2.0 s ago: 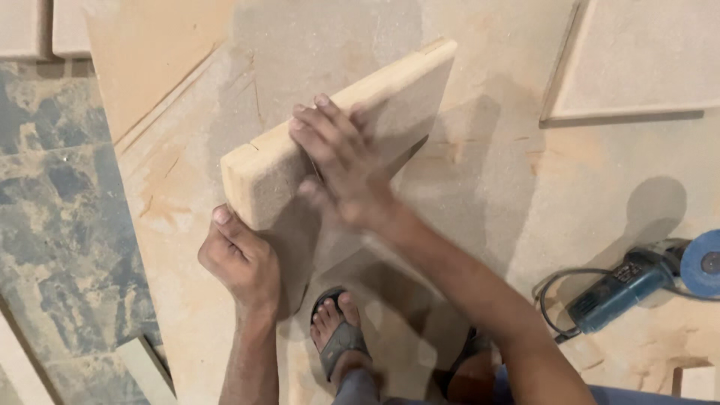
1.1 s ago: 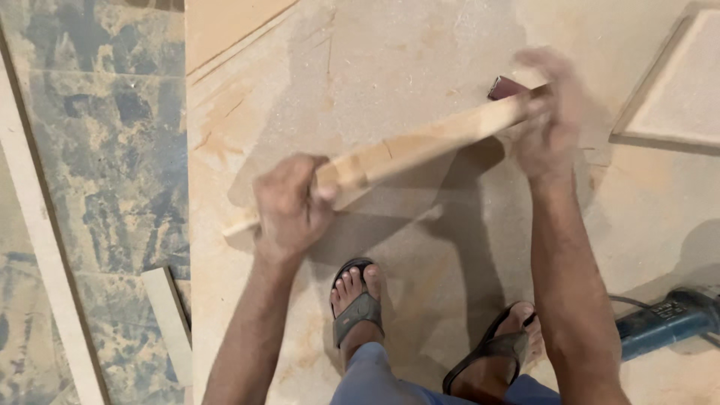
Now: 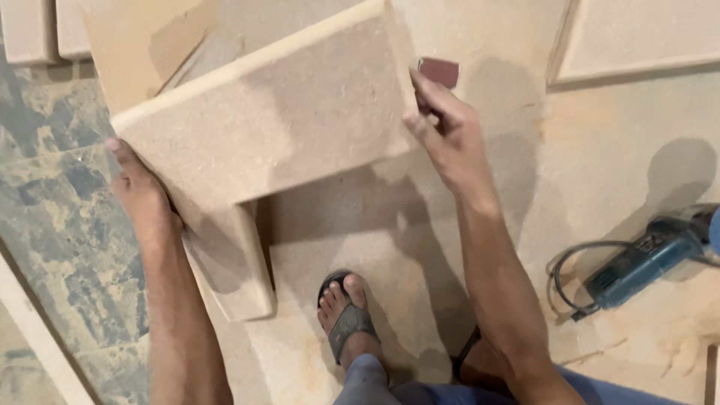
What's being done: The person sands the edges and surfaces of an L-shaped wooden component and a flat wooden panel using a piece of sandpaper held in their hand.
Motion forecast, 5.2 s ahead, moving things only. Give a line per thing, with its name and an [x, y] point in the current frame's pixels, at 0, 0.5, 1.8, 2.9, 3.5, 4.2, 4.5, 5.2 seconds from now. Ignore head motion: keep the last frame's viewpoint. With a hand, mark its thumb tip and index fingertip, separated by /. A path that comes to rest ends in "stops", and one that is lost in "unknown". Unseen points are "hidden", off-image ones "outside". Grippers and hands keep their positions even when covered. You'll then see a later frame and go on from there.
L-shaped wooden board: [253, 144] [261, 151] [316, 174] [339, 151] [297, 62] [285, 103] [276, 101] [277, 101]
maroon sandpaper piece: [439, 73] [439, 73] [439, 73] [442, 70] outside outside [310, 42] [308, 30]
left hand: [116, 143]/[161, 149] [133, 128]/[177, 123] [350, 97]/[300, 75] [289, 248]/[286, 189] [272, 148]/[259, 83] [279, 166]/[261, 116] [276, 163]/[248, 117] [275, 160]/[246, 119]
right hand: [405, 115]/[412, 74] [425, 162]/[427, 104] [356, 170]/[349, 129] [437, 85]/[444, 44] outside [325, 20]/outside [326, 35]/[285, 21] [361, 74]/[289, 50]

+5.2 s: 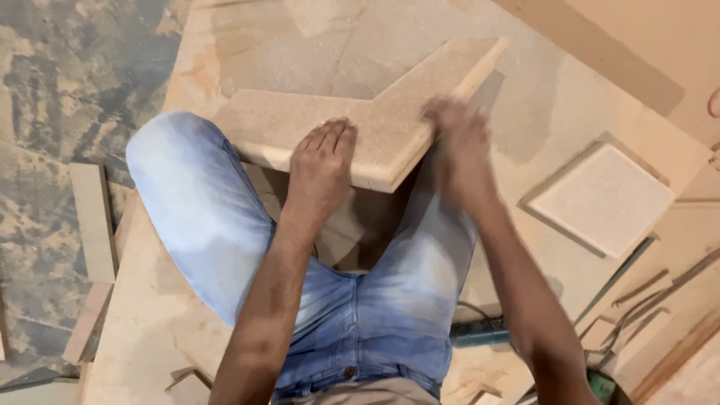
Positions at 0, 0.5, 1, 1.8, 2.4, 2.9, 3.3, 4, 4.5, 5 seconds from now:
L-shaped wooden board: [377, 133] [372, 120] [371, 136] [364, 112] [367, 115] [369, 114] [368, 120] [370, 107] [371, 124] [371, 123]
maroon sandpaper piece: [434, 115] [379, 159] [446, 106] [370, 150] [382, 139] [457, 83] [393, 133] [387, 129] [435, 103] [440, 96]
left hand: [341, 163]/[349, 126] [339, 162]/[348, 124] [337, 168]/[346, 132] [339, 168]/[345, 121] [341, 157]/[347, 114] [340, 155]/[349, 117] [346, 151]/[346, 112] [342, 145]/[347, 105] [350, 157]/[349, 116] [354, 165]/[350, 116]
right hand: [441, 168]/[417, 120] [423, 186]/[393, 141] [446, 147]/[432, 98] [381, 218]/[383, 154] [398, 197]/[401, 147] [444, 120]/[458, 79] [408, 172]/[416, 121] [396, 186]/[411, 127] [426, 138]/[448, 86] [417, 130]/[423, 90]

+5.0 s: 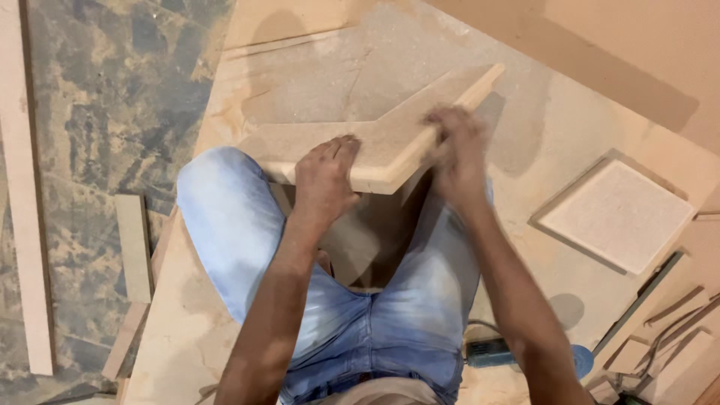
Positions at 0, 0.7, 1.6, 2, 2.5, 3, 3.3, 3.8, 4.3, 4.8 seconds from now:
L-shaped wooden board: [377, 146] [379, 147] [371, 125] [370, 126] [370, 135] [375, 143] [372, 142] [378, 150] stops
maroon sandpaper piece: [436, 121] [458, 109] [393, 143] [380, 144] [415, 125] [448, 106] [408, 125] [456, 101] [412, 139] [392, 161]
left hand: [361, 185]/[356, 140] [350, 181]/[357, 140] [352, 176]/[357, 133] [356, 168]/[358, 131] [357, 166]/[358, 130] [353, 172]/[359, 138] [351, 175]/[354, 137] [355, 186]/[357, 145] stops
right hand: [418, 152]/[423, 116] [449, 116]/[440, 100] [403, 181]/[400, 147] [400, 181]/[399, 144] [415, 169]/[403, 132] [451, 110]/[436, 91] [426, 151]/[413, 115] [467, 105]/[453, 87] [425, 167]/[421, 135] [424, 171]/[409, 149]

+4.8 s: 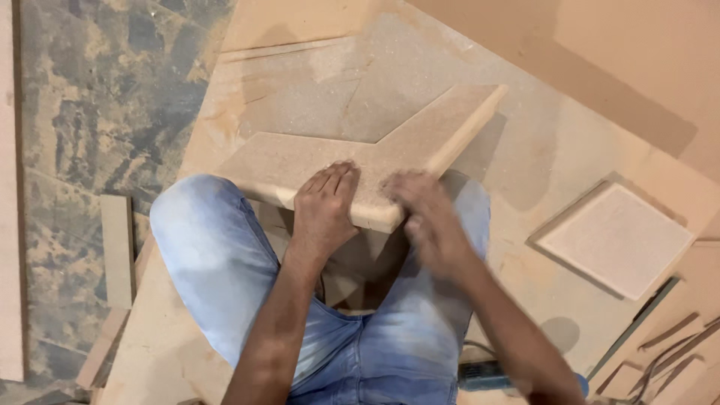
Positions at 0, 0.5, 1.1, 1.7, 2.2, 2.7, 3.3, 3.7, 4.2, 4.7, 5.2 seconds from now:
L-shaped wooden board: [371, 172] [372, 171] [368, 165] [374, 173] [370, 165] [370, 169] [369, 174] [364, 164] [357, 173] stops
maroon sandpaper piece: [389, 189] [445, 132] [387, 178] [436, 141] [389, 181] [453, 130] [455, 164] [462, 168] [472, 172] [406, 166] [392, 181]
left hand: [346, 205]/[353, 168] [344, 212]/[351, 169] [345, 209]/[349, 164] [342, 202]/[350, 160] [345, 198]/[347, 155] [344, 201]/[344, 162] [336, 198]/[345, 163] [337, 186]/[345, 158] [320, 203]/[339, 170] [325, 210]/[335, 172] [321, 204]/[332, 164]
right hand: [422, 203]/[408, 177] [458, 144]/[448, 119] [414, 207]/[410, 170] [434, 175]/[450, 129] [407, 217]/[416, 158] [452, 166]/[460, 124] [459, 161]/[469, 141] [411, 189]/[414, 178] [470, 171]/[467, 165] [412, 196]/[403, 162] [437, 169]/[434, 136]

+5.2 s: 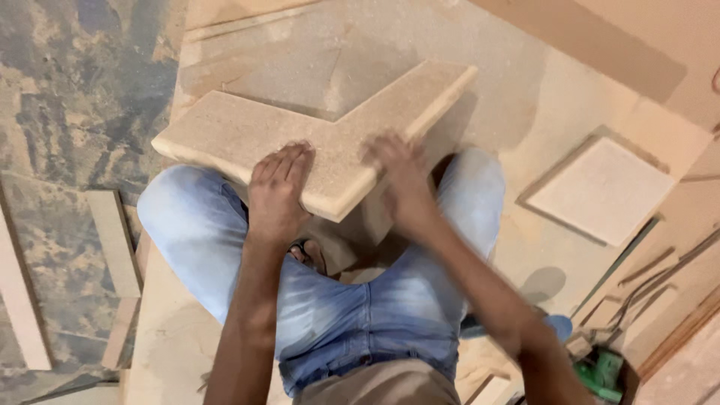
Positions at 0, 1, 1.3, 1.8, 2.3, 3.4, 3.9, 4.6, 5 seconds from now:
L-shaped wooden board: [334, 155] [335, 154] [336, 152] [337, 159] [336, 144] [334, 140] [331, 138] [338, 148] [334, 137]
maroon sandpaper piece: [375, 152] [422, 102] [409, 106] [456, 76] [404, 120] [466, 78] [468, 74] [473, 78] [436, 92]
left hand: [302, 186]/[307, 145] [291, 174]/[306, 137] [296, 180]/[310, 149] [309, 190]/[312, 154] [315, 178]/[309, 130] [306, 182]/[311, 131] [312, 187]/[314, 131] [313, 191]/[318, 136] [309, 182]/[317, 130]
right hand: [421, 136]/[415, 101] [434, 135]/[425, 93] [431, 131]/[413, 99] [438, 121]/[443, 81] [416, 115]/[415, 97] [454, 119]/[477, 71] [447, 119]/[473, 72] [452, 113]/[479, 68] [438, 138]/[452, 82]

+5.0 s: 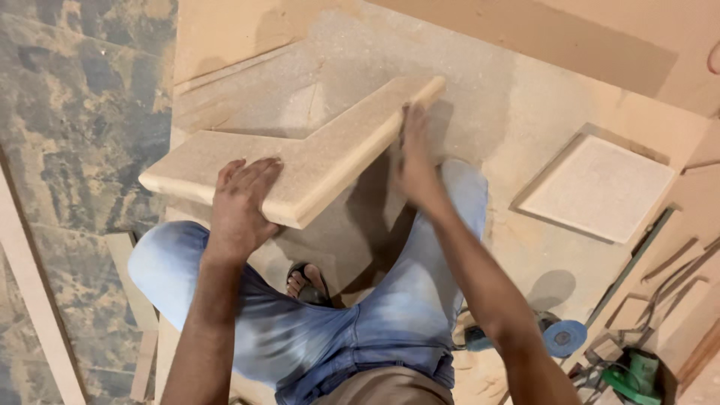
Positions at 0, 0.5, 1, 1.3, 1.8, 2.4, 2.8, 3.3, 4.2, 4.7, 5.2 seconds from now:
L-shaped wooden board: [302, 171] [311, 186] [314, 183] [313, 187] [313, 192] [311, 173] [312, 180] [305, 170] [309, 159] [304, 168] [302, 163]
maroon sandpaper piece: [406, 114] [426, 88] [398, 121] [384, 134] [416, 107] [433, 93] [416, 117] [390, 133] [350, 146] [385, 133] hidden
left hand: [284, 214]/[283, 167] [278, 206]/[288, 186] [283, 202]/[290, 183] [282, 205]/[286, 183] [287, 211]/[286, 185] [270, 206]/[286, 177] [271, 209]/[286, 179] [273, 206]/[280, 169] [271, 196]/[287, 159] stops
right hand: [416, 157]/[419, 103] [417, 142]/[408, 103] [418, 155]/[406, 106] [408, 171]/[392, 123] [424, 137]/[418, 94] [427, 150]/[424, 100] [411, 147]/[408, 113] [402, 175]/[404, 119] [378, 176]/[376, 137] [387, 163]/[380, 120] [338, 219]/[322, 173]

